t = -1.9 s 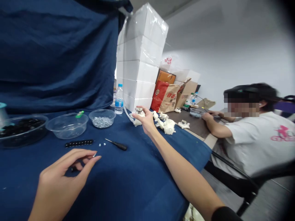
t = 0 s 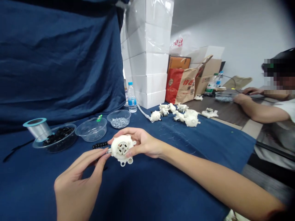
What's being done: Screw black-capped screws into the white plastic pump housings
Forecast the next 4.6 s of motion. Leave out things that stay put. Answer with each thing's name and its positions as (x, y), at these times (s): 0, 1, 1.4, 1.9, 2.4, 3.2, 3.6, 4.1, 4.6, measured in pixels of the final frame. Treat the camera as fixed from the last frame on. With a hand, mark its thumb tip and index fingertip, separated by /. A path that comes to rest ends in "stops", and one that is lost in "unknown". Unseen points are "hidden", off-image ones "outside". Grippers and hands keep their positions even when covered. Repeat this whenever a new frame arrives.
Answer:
white plastic pump housing: (123, 149) (125, 150) (123, 153) stops
small metal screw: (109, 150) (102, 156) (108, 155) (109, 155) (110, 152) (112, 156) (113, 156) hidden hidden
left hand: (108, 153)/(107, 150) (104, 158)/(102, 154) (110, 156)/(107, 152) (112, 155)/(109, 152) (108, 157)/(111, 153) (109, 160)/(112, 159) (108, 162)/(114, 159) (114, 158)/(114, 156) (114, 157)/(113, 156)
right hand: (126, 160)/(115, 138) (125, 158)/(117, 142) (126, 164)/(115, 146) (127, 164)/(115, 146) (126, 157)/(115, 142) (127, 161)/(115, 146) (126, 159)/(115, 145) stops

